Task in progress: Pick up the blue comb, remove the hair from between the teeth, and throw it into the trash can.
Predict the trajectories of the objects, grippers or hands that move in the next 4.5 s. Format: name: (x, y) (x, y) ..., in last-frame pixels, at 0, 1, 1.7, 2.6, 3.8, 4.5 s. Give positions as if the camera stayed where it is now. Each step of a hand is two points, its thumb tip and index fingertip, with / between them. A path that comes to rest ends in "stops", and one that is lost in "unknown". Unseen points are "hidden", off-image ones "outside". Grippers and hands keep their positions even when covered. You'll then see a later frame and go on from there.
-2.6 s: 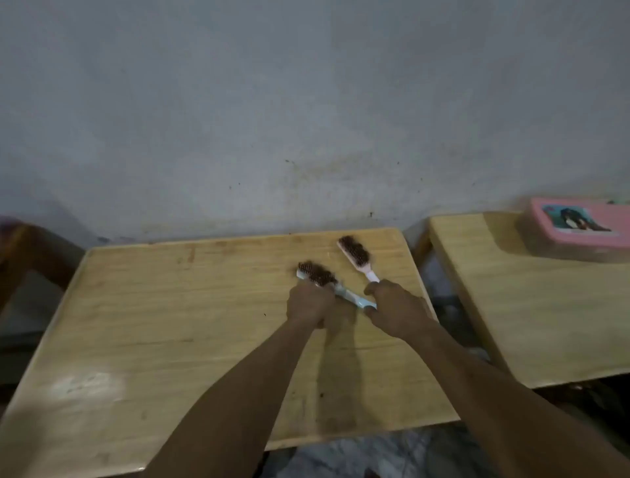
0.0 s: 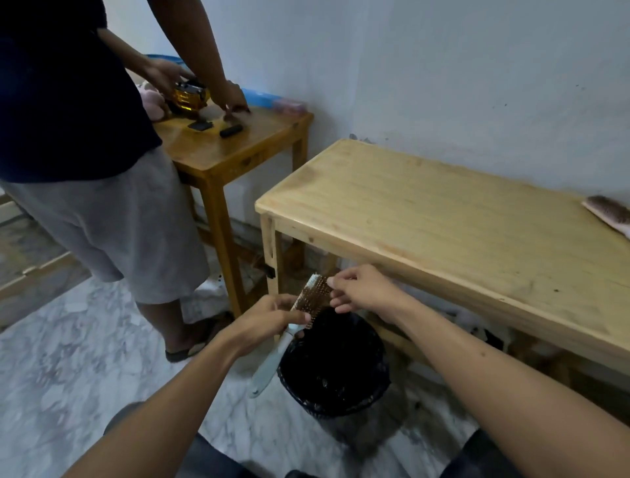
light blue hairbrush: (292, 328) (300, 345) (287, 337) (296, 326) (305, 321) (284, 312)
clump of brown hair: (315, 298) (330, 331) (302, 317) (306, 306) (324, 308) (297, 296)
left hand: (310, 317)/(315, 308) (310, 344)/(298, 356) (306, 338)/(293, 351) (305, 320)/(303, 331) (305, 319)/(301, 328) (286, 310)/(281, 317)
right hand: (327, 279)/(330, 285) (362, 319)/(357, 322) (366, 324)/(359, 324) (366, 336)/(366, 321) (347, 332)/(344, 308) (352, 317)/(349, 320)

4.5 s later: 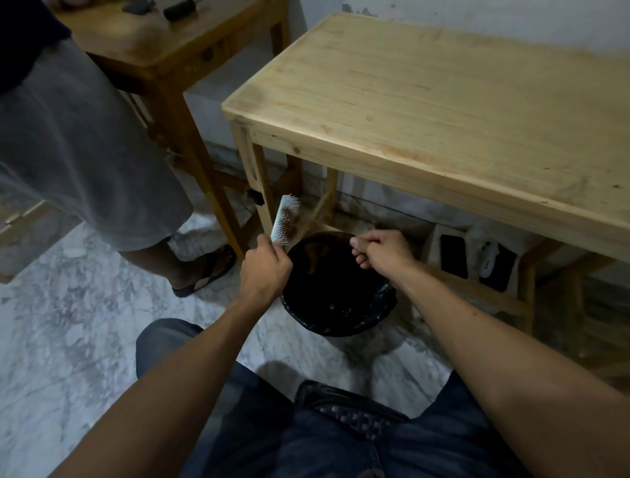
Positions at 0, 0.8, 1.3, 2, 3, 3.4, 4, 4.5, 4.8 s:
light blue hairbrush: (277, 241) (269, 238) (259, 228) (292, 242) (299, 241) (277, 253) (296, 247) (306, 249) (286, 254)
clump of brown hair: (289, 223) (277, 217) (259, 205) (303, 223) (314, 218) (289, 232) (311, 225) (322, 225) (302, 237)
left hand: (278, 239)/(274, 248) (269, 236)/(270, 248) (256, 232)/(263, 238) (291, 241)/(296, 253) (300, 237)/(297, 247) (278, 250)/(276, 256) (295, 242)/(294, 256) (302, 245)/(304, 260) (284, 250)/(279, 261)
right hand: (354, 241)/(351, 245) (361, 240)/(358, 245) (378, 252)/(377, 255) (349, 230)/(343, 231) (326, 249)/(321, 246) (350, 243)/(343, 238) (337, 240)/(333, 244) (319, 251)/(317, 244) (348, 230)/(342, 228)

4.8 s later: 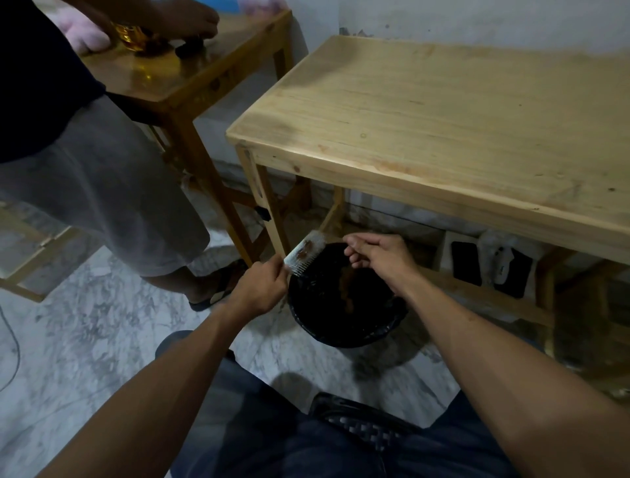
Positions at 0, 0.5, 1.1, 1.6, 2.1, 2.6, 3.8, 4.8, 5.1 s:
light blue hairbrush: (290, 267) (295, 263) (297, 262) (301, 266) (299, 266) (305, 272) (307, 273) (318, 267) (297, 257)
clump of brown hair: (305, 250) (310, 245) (310, 241) (327, 256) hidden hidden hidden hidden hidden
left hand: (288, 263)/(285, 274) (295, 259)/(290, 267) (297, 259)/(291, 266) (303, 264)/(297, 269) (301, 263)/(296, 271) (302, 268)/(307, 278) (309, 283)/(308, 278) (318, 274)/(317, 267) (300, 265)/(300, 259)
right hand: (350, 241)/(344, 240) (347, 265)/(343, 234) (342, 240)/(340, 246) (332, 249)/(330, 261) (346, 258)/(345, 248) (358, 236)/(355, 236) (357, 233)/(353, 233) (352, 227)/(349, 228) (359, 229)/(355, 232)

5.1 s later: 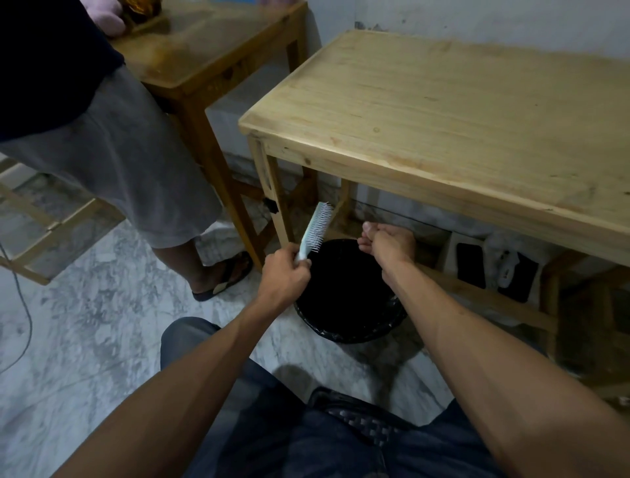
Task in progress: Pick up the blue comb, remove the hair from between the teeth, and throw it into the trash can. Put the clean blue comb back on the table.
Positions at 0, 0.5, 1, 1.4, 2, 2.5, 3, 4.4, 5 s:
light blue hairbrush: (304, 250) (297, 252) (301, 252) (288, 247) (289, 223) (318, 201) (417, 63) (426, 55) (425, 56)
left hand: (307, 258)/(306, 252) (298, 258)/(297, 252) (302, 261)/(302, 249) (287, 255)/(286, 247) (287, 248)/(285, 236) (311, 231)/(301, 218) (417, 78)/(410, 47) (435, 55)/(419, 49) (600, 60)/(565, 61)
right hand: (366, 225)/(363, 228) (366, 236)/(361, 254) (370, 216)/(366, 240) (361, 260)/(357, 258) (314, 185)/(312, 190) (355, 164)/(350, 171) outside/(470, 2) (454, 30)/(459, 30) outside

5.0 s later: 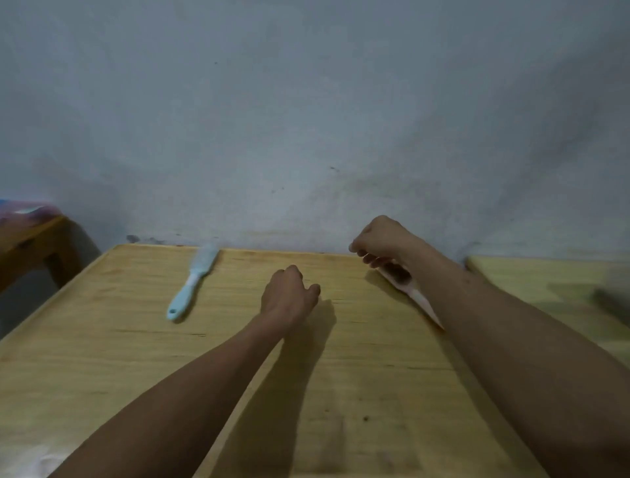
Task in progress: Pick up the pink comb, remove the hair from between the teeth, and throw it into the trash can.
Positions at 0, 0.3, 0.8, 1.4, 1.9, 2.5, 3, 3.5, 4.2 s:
pink hairbrush: (413, 292) (413, 292) (395, 284) (292, 290) (116, 422) outside outside outside outside
clump of brown hair: (397, 271) (397, 271) (379, 253) (294, 241) (150, 353) outside outside outside outside
left hand: (317, 283)/(299, 278) (394, 272)/(376, 283) (392, 277)/(385, 278) (301, 281)/(293, 288) (122, 431)/(127, 416) outside outside outside outside
right hand: (353, 248)/(359, 250) (422, 304)/(438, 304) (407, 309)/(424, 310) (306, 257)/(319, 264) (127, 350)/(147, 350) outside outside outside outside

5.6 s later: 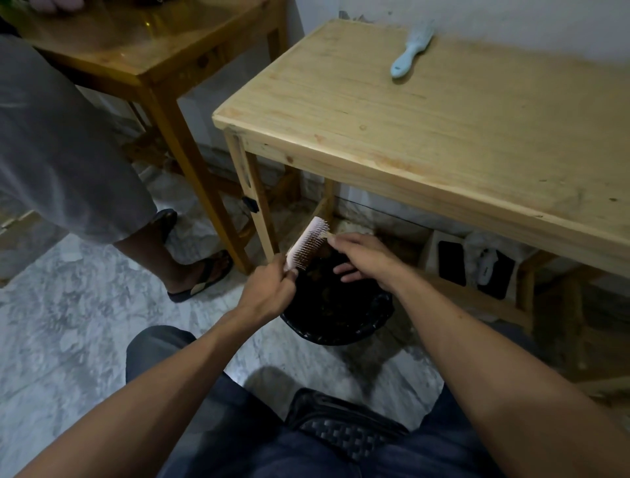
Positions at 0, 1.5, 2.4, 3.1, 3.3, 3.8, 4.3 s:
pink hairbrush: (290, 265) (296, 260) (293, 258) (297, 255) (304, 251) (285, 251) (307, 258)
clump of brown hair: (312, 249) (313, 245) (315, 246) (313, 249) (320, 244) (356, 254) hidden
left hand: (294, 267)/(291, 264) (301, 263)/(297, 257) (295, 263)/(292, 260) (301, 257)/(299, 257) (309, 253)/(305, 254) (287, 253)/(281, 247) (316, 265)/(309, 255)
right hand: (330, 241)/(332, 239) (316, 235)/(320, 241) (354, 224)/(350, 229) (329, 247)/(330, 232) (326, 246)/(324, 250) (365, 237)/(359, 243) (328, 235)/(331, 242)

